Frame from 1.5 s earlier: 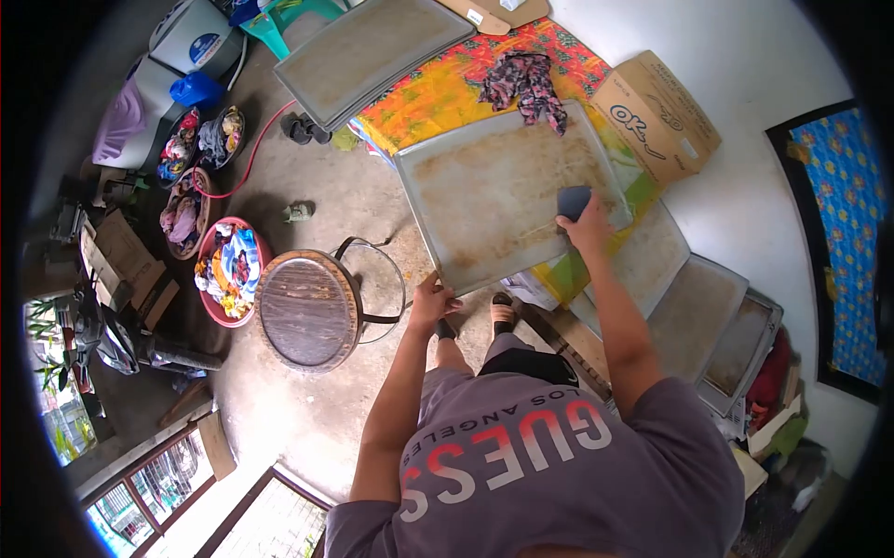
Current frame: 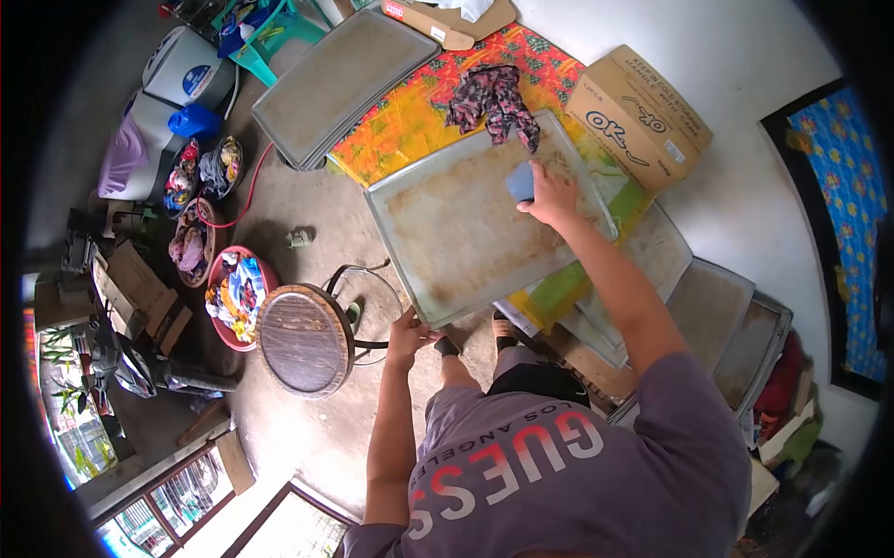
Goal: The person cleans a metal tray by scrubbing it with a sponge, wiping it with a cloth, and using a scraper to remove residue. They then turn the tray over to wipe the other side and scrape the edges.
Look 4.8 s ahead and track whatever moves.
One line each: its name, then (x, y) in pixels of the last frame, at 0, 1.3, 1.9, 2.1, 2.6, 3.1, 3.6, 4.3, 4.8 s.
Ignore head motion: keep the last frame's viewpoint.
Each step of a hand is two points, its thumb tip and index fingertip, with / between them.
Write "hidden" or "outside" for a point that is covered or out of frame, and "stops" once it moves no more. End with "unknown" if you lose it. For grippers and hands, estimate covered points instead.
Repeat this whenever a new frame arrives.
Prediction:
dark square scraper: (522, 183) (547, 170) (540, 174) (540, 171) (553, 173) (559, 165) (545, 148) (568, 138) (502, 168)
left hand: (430, 324)/(430, 307) (422, 303)/(406, 289) stops
right hand: (525, 198)/(540, 165) (547, 180)/(548, 151) (538, 183)/(536, 151) (541, 181)/(539, 149) (553, 183)/(554, 153) (556, 172)/(563, 144) (542, 157)/(552, 129) (564, 145)/(581, 122) (500, 178)/(515, 153)

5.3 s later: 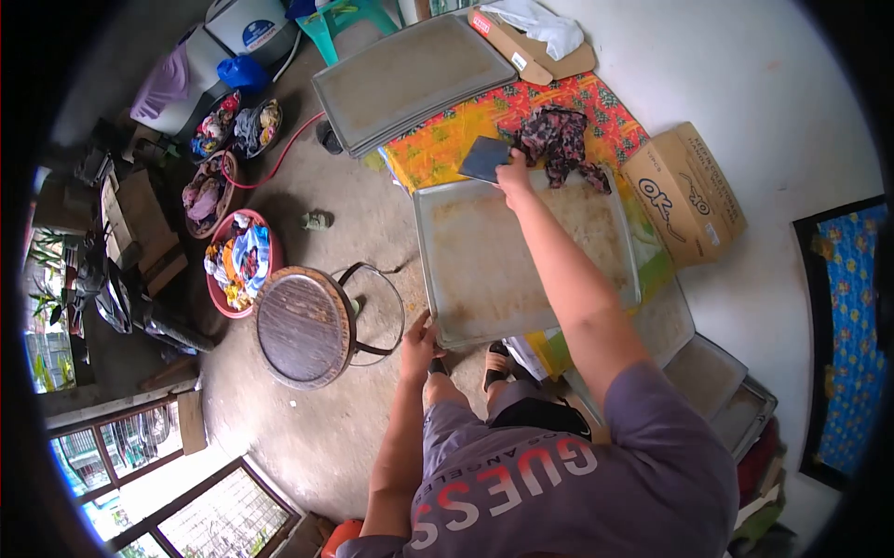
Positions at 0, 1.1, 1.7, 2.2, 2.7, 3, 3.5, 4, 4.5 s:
dark square scraper: (485, 159) (470, 148) stops
pink and black patterned cloth: (557, 142) (564, 183) (437, 240) (449, 333) (461, 314) (470, 308) (612, 270) (456, 240) (461, 259)
left hand: (434, 328)/(430, 312) (434, 326)/(428, 299) (434, 322)/(429, 297) (403, 298)/(414, 289) (403, 310)/(388, 291) (431, 327)/(437, 320) (434, 326)/(439, 323) (434, 313)/(432, 300) (436, 311)/(429, 295)
right hand: (495, 165)/(509, 150) (533, 183)/(554, 166) (420, 265)/(414, 240) (450, 360)/(438, 346) (473, 335)/(462, 322) (451, 332)/(442, 313) (592, 269)/(599, 253) (436, 254)/(434, 244) (433, 269)/(430, 259)

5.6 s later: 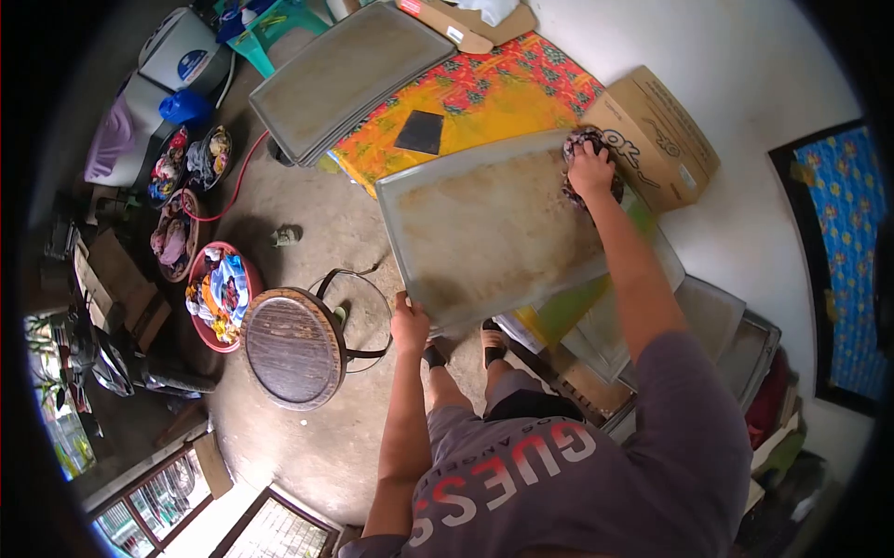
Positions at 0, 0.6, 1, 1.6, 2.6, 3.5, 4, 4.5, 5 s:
stained metal baking tray: (496, 227) (504, 224) (529, 240) (502, 225) (508, 228) (519, 227) (519, 228) (514, 228) (498, 224)
pink and black patterned cloth: (591, 160) (552, 292) (461, 319) (619, 237) (637, 265) (613, 284) (649, 279) (627, 249) (604, 174)
left hand: (417, 304)/(407, 294) (410, 297)/(399, 285) (383, 287)/(372, 267) (425, 305)/(399, 286) (423, 316)/(400, 286) (431, 316)/(411, 285) stops
right hand: (573, 160)/(580, 153) (538, 305)/(539, 298) (457, 292)/(447, 280) (604, 234)/(617, 215) (623, 274)/(625, 269) (593, 284)/(595, 277) (619, 270)/(622, 265) (606, 248)/(616, 233) (568, 156)/(579, 142)

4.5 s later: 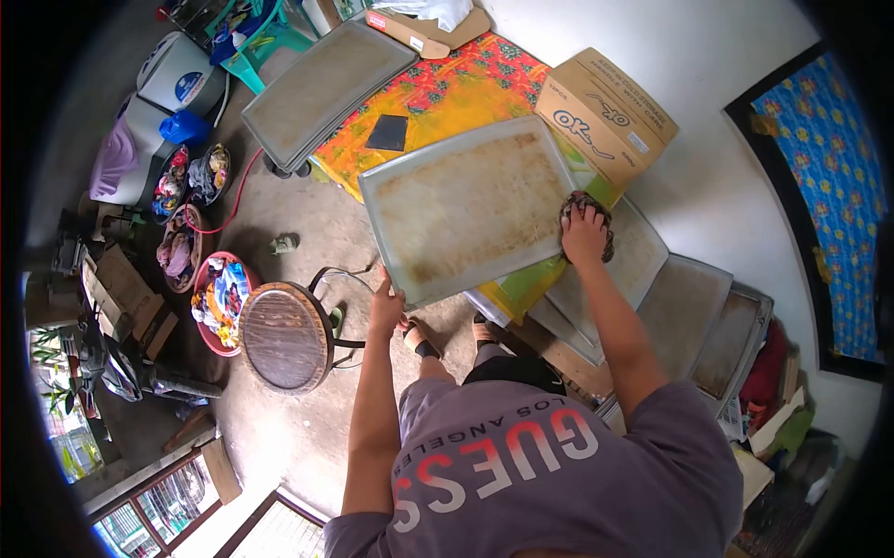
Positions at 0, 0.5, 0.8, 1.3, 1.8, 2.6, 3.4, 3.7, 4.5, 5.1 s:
stained metal baking tray: (471, 208) (456, 206) (462, 207) (454, 209) (462, 214) (472, 216) (470, 208) (461, 207) (444, 225) (467, 217)
pink and black patterned cloth: (587, 220) (563, 158) (454, 179) (432, 278) (454, 268) (450, 246) (542, 211) (435, 258) (565, 230) (560, 241)
left hand: (402, 294)/(385, 270) (401, 294)/(384, 271) (402, 295)/(384, 272) (359, 283)/(382, 283) (399, 281)/(404, 269) (425, 238)/(461, 222) (410, 290)/(410, 284) (393, 288)/(383, 278) (371, 289)/(364, 293) (360, 281)/(359, 291)
right hand: (565, 221)/(574, 207) (522, 140)/(533, 126) (403, 181)/(407, 163) (402, 308)/(385, 297) (428, 298)/(417, 288) (443, 247)/(438, 224) (514, 210)/(518, 189) (406, 273)/(399, 259) (544, 230)/(547, 212) (549, 245)/(564, 220)

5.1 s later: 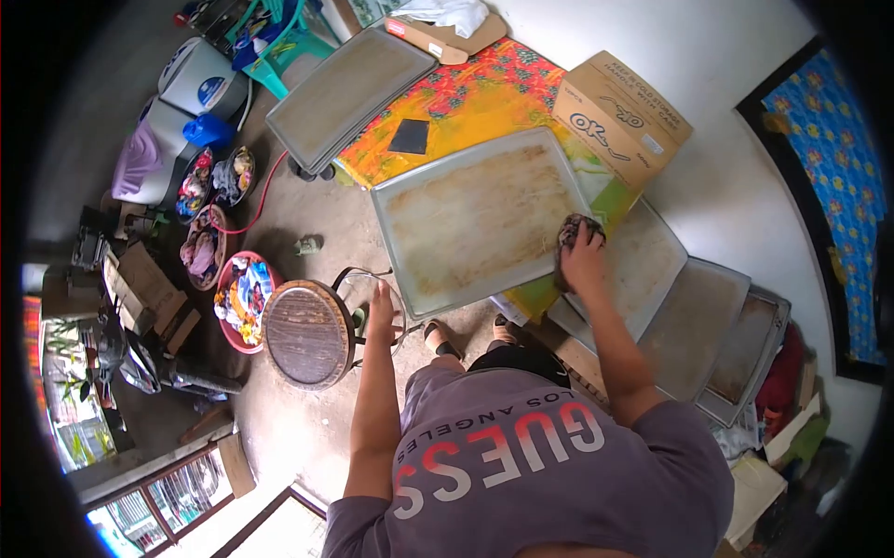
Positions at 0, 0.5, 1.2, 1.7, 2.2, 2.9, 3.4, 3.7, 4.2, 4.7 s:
dark square scraper: (409, 135) (409, 135) (409, 135) (415, 134) (510, 147) (510, 150) (509, 144) (514, 146) (521, 152) (522, 147)
pink and black patterned cloth: (578, 243) (466, 248) (489, 272) stops
left hand: (383, 279)/(382, 289) (382, 289)/(379, 293) (398, 166)/(378, 155) (414, 142)/(394, 138) (504, 153)/(499, 138) (508, 155)/(494, 158) (509, 157)/(496, 156) (511, 153)/(501, 148) (513, 157)/(502, 151) (522, 149)/(512, 143)
right hand: (567, 245)/(581, 220) (453, 272)/(447, 250) (546, 213)/(573, 193) stops

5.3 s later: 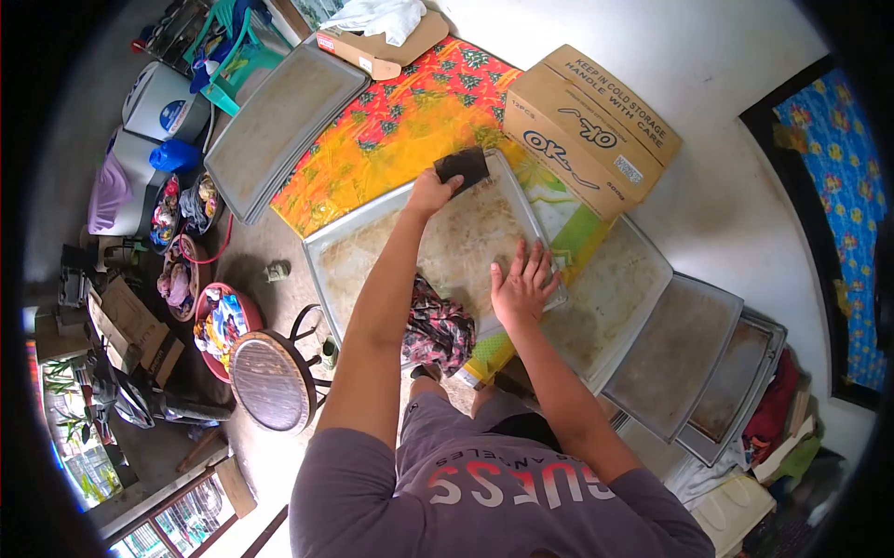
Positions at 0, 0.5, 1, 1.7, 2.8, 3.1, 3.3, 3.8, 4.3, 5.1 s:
dark square scraper: (462, 170) (470, 173) (475, 182) (453, 178) (476, 199) (475, 193) (473, 193) (436, 216) (465, 257) (452, 177)
left hand: (461, 180)/(446, 175) (467, 181)/(454, 169) (475, 189)/(465, 188) (453, 189)/(443, 181) (472, 208)/(460, 201) (475, 204)/(464, 199) (475, 206)/(464, 199) (439, 222)/(440, 236) (460, 270)/(455, 276) (451, 190)/(440, 206)

